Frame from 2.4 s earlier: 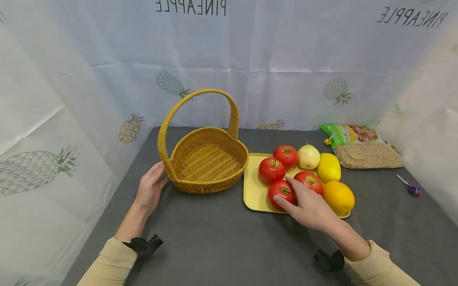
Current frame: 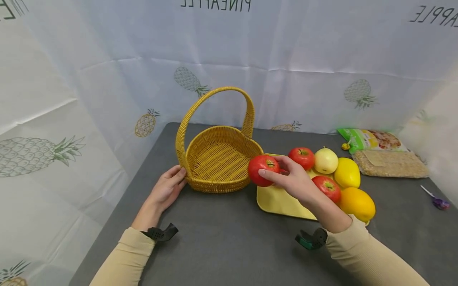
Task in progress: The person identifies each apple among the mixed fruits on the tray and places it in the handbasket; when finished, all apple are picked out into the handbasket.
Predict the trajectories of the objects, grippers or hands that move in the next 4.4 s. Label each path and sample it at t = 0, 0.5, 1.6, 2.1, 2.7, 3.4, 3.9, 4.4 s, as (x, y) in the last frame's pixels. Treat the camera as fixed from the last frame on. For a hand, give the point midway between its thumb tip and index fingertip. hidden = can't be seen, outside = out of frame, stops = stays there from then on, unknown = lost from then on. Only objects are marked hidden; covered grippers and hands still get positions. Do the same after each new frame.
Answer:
red apple: (263, 170) (257, 160) (241, 147) (236, 146) (228, 144) stops
right hand: (265, 165) (259, 154) (241, 140) (234, 141) (227, 139) (224, 140) (222, 138) (238, 134)

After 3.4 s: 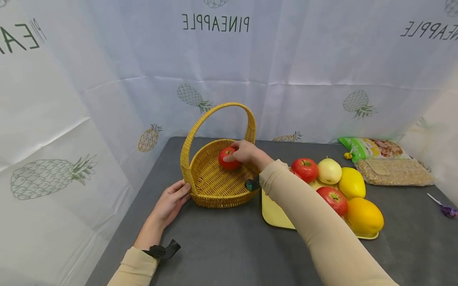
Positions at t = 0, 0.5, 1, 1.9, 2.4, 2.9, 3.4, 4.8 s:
red apple: (331, 201) (331, 201) (331, 201) (331, 201) (331, 201) (331, 201) (331, 201) (316, 204)
right hand: (227, 152) (225, 150) (241, 146) (277, 153) (292, 158) (306, 168) (316, 177) (317, 200)

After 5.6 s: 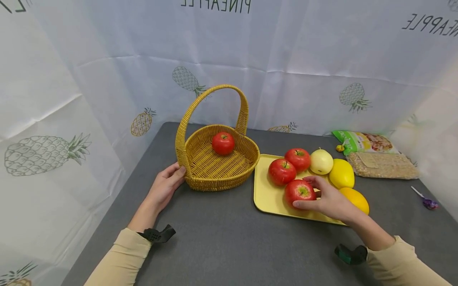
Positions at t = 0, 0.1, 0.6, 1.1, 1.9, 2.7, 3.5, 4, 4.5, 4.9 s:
red apple: (300, 195) (298, 195) (289, 193) (277, 182) (259, 167) (246, 153) (237, 148) (232, 144) (227, 145) (225, 149)
right hand: (301, 192) (300, 193) (291, 190) (279, 178) (259, 165) (246, 150) (236, 146) (230, 140) (225, 141) (223, 146)

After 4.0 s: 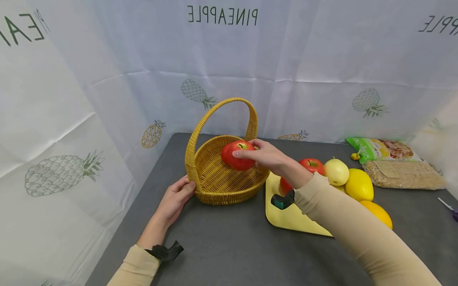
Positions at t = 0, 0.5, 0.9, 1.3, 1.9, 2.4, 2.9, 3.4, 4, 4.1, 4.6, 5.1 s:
red apple: (242, 156) (237, 156) (235, 161) (229, 161) (222, 160) (214, 162) (212, 167) stops
right hand: (240, 151) (234, 152) (233, 157) (225, 158) (217, 156) (207, 158) (206, 162) (211, 162) (232, 158) (236, 159) (273, 158) (310, 167)

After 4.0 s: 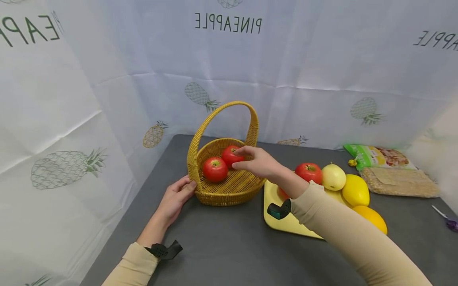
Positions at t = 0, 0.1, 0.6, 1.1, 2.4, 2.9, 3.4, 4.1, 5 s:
red apple: (308, 175) (308, 175) (308, 175) (308, 175) (310, 172) (306, 171) (307, 165) (296, 158) (280, 155)
right hand: (233, 160) (238, 160) (273, 160) (309, 171) (311, 162) (306, 164) (306, 159) (297, 151) (281, 150)

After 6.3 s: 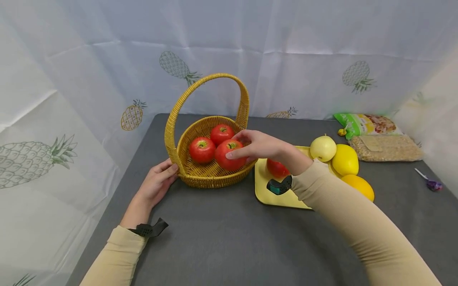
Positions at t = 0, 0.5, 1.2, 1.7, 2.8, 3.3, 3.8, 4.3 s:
red apple: (231, 155) (225, 161) (217, 167) (211, 168) (204, 168) stops
right hand: (230, 148) (223, 157) (213, 165) (209, 165) (213, 159) (232, 160) (255, 159) (278, 148)

